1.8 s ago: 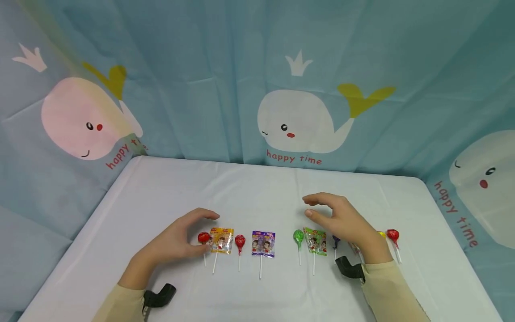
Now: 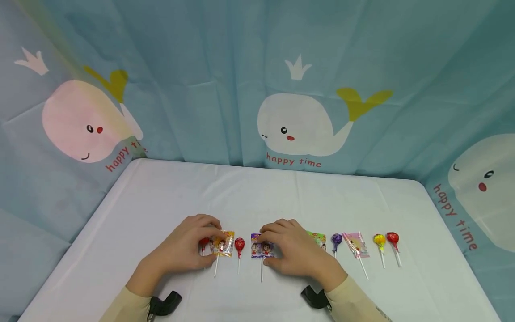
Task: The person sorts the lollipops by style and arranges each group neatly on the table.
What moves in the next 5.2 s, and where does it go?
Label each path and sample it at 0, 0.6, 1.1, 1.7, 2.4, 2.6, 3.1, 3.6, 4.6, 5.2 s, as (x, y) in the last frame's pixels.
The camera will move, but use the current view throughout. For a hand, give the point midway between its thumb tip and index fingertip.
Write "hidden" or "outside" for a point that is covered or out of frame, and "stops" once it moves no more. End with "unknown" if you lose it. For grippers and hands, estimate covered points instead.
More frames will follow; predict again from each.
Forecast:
flat lollipop in orange wrapper: (223, 244) (222, 233) (222, 222) (219, 207) stops
flat lollipop in purple wrapper: (262, 246) (262, 246) (262, 245) (261, 245) (261, 246) (261, 245) (261, 244) (261, 243) (264, 242) (260, 234)
left hand: (215, 250) (215, 239) (215, 227) (212, 212) (210, 218) stops
right hand: (255, 255) (255, 254) (255, 253) (255, 253) (255, 252) (254, 252) (253, 250) (252, 250) (256, 246) (252, 238)

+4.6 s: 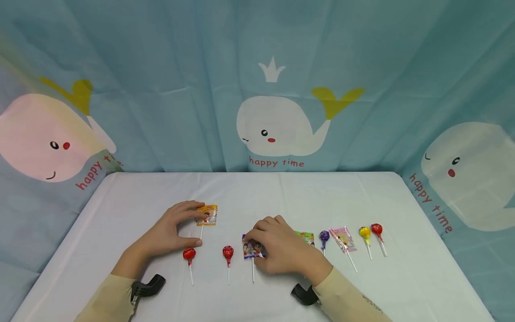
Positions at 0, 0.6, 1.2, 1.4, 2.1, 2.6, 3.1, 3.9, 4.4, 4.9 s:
flat lollipop in purple wrapper: (253, 247) (248, 239) (240, 230) (238, 226) (229, 221) (227, 217) stops
right hand: (245, 252) (240, 244) (232, 235) (231, 232) (221, 225) (219, 221) stops

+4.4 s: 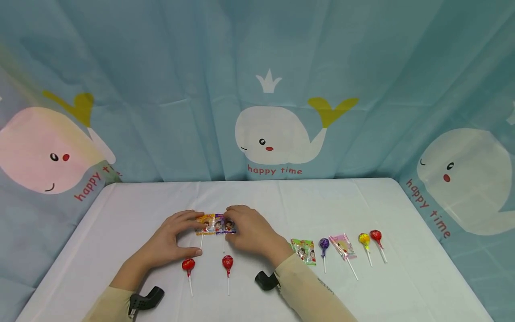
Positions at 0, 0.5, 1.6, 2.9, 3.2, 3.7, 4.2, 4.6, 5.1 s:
right hand: (219, 227) (219, 229) (226, 234) (238, 239) (239, 241) (242, 242) (249, 244) (253, 246) (257, 247)

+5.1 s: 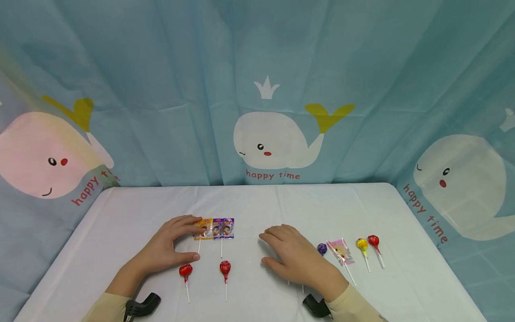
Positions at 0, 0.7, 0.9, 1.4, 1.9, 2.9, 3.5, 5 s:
right hand: (255, 252) (268, 256) (271, 258) (278, 260) (287, 261) (294, 263) stops

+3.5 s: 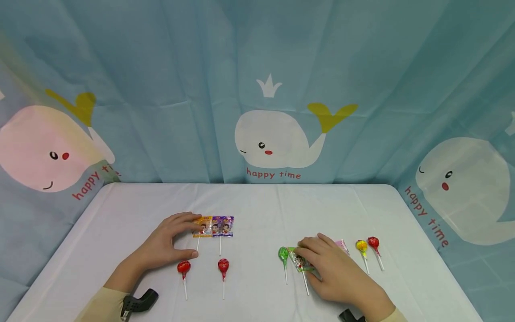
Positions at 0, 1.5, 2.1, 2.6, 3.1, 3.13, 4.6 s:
flat lollipop in green wrapper: (301, 259) (301, 259) (301, 257) (299, 250) (296, 244) (295, 243) (282, 232)
right hand: (297, 265) (295, 264) (296, 262) (295, 255) (291, 249) (291, 248) (277, 237)

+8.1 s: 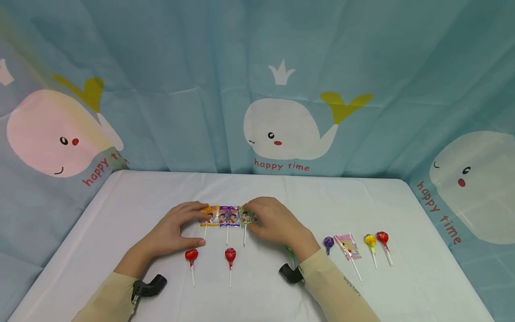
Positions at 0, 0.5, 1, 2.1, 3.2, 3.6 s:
right hand: (240, 219) (240, 221) (238, 221) (247, 230) (268, 228) (278, 230)

